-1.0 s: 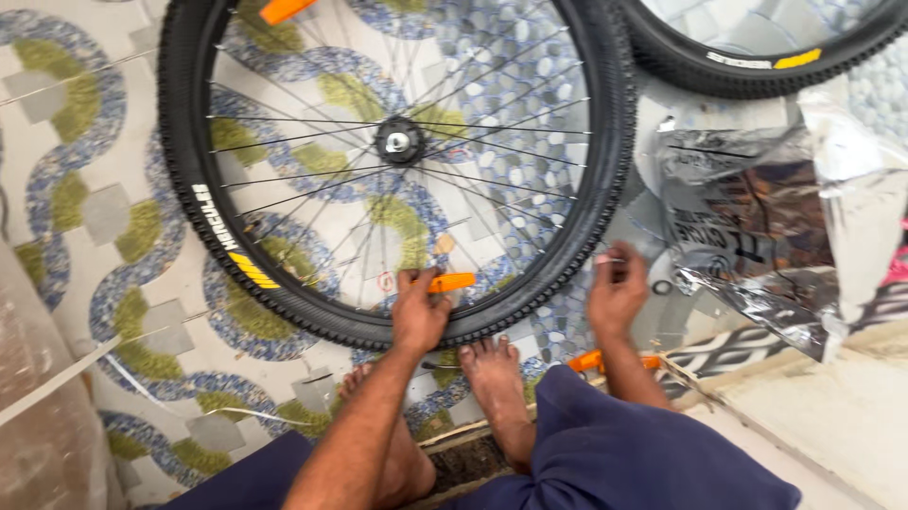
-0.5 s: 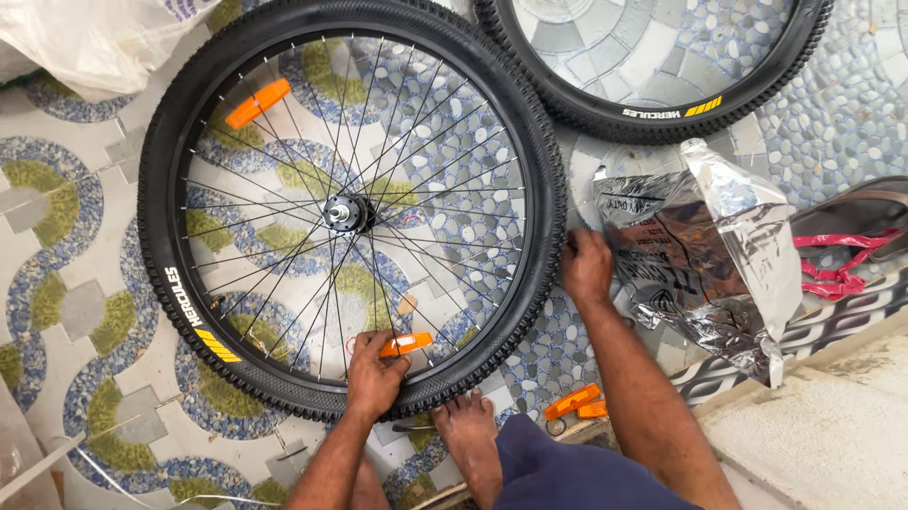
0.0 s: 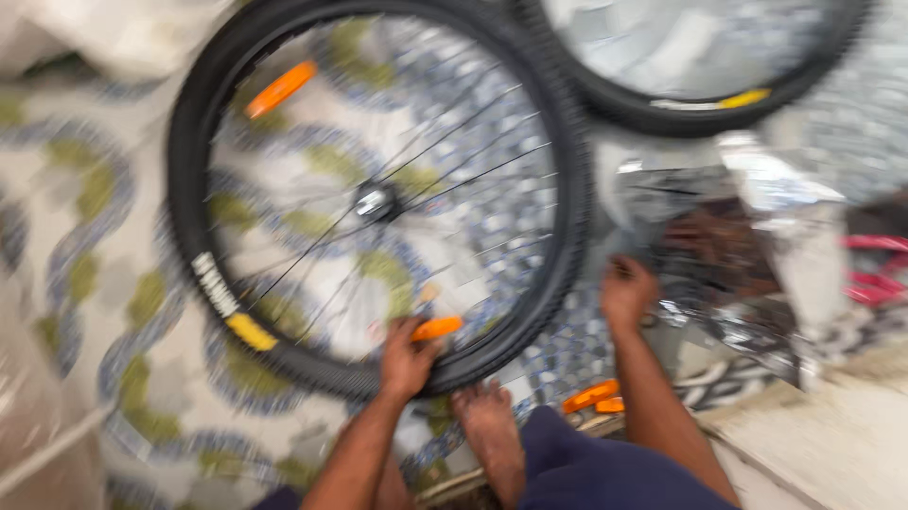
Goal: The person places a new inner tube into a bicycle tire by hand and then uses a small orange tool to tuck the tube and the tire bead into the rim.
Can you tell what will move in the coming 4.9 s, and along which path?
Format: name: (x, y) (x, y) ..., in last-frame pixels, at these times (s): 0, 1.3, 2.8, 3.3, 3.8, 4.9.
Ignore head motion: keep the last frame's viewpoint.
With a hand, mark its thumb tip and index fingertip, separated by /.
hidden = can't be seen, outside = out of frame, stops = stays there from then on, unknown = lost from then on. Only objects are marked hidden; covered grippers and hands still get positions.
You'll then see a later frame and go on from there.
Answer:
bicycle wheel with black tire and spokes: (376, 201) (376, 201) (376, 201) (376, 201) (392, 208) outside
orange spoke reflector: (436, 329) (488, 308) (486, 310) (474, 316) (462, 295) outside
left hand: (438, 343)/(426, 317) (448, 343)/(436, 316) (452, 337)/(441, 325) (446, 341)/(430, 324) (275, 348)/(269, 348) outside
right hand: (610, 263)/(613, 255) (441, 335)/(440, 317) (448, 332)/(445, 321) (448, 335)/(443, 319) (536, 301)/(576, 270) (411, 375)/(409, 340)

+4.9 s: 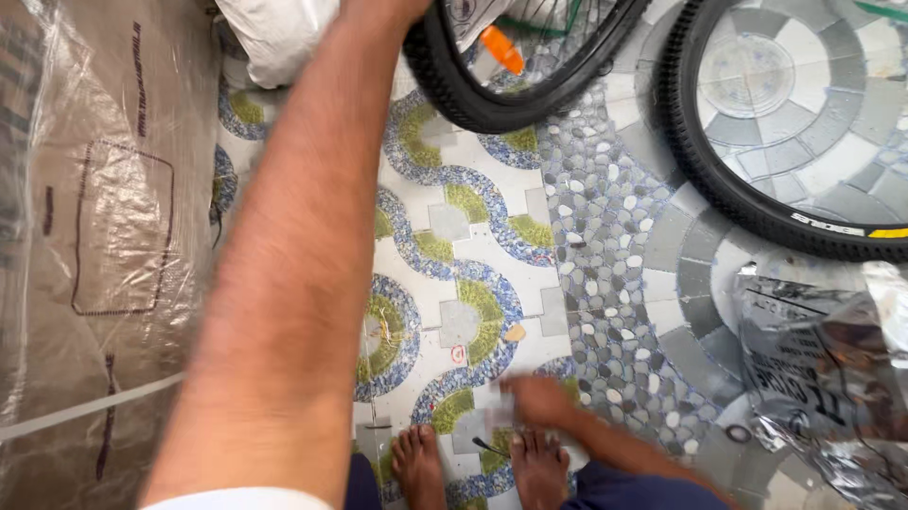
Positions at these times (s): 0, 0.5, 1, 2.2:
bicycle wheel with black tire and spokes: (525, 35) (535, 21) (548, 3) outside
orange spoke reflector: (501, 50) (499, 85) (498, 122) (430, 187)
right hand: (495, 417)/(501, 386) (535, 360)/(542, 359) (528, 251)/(575, 200) (516, 231)/(560, 210)

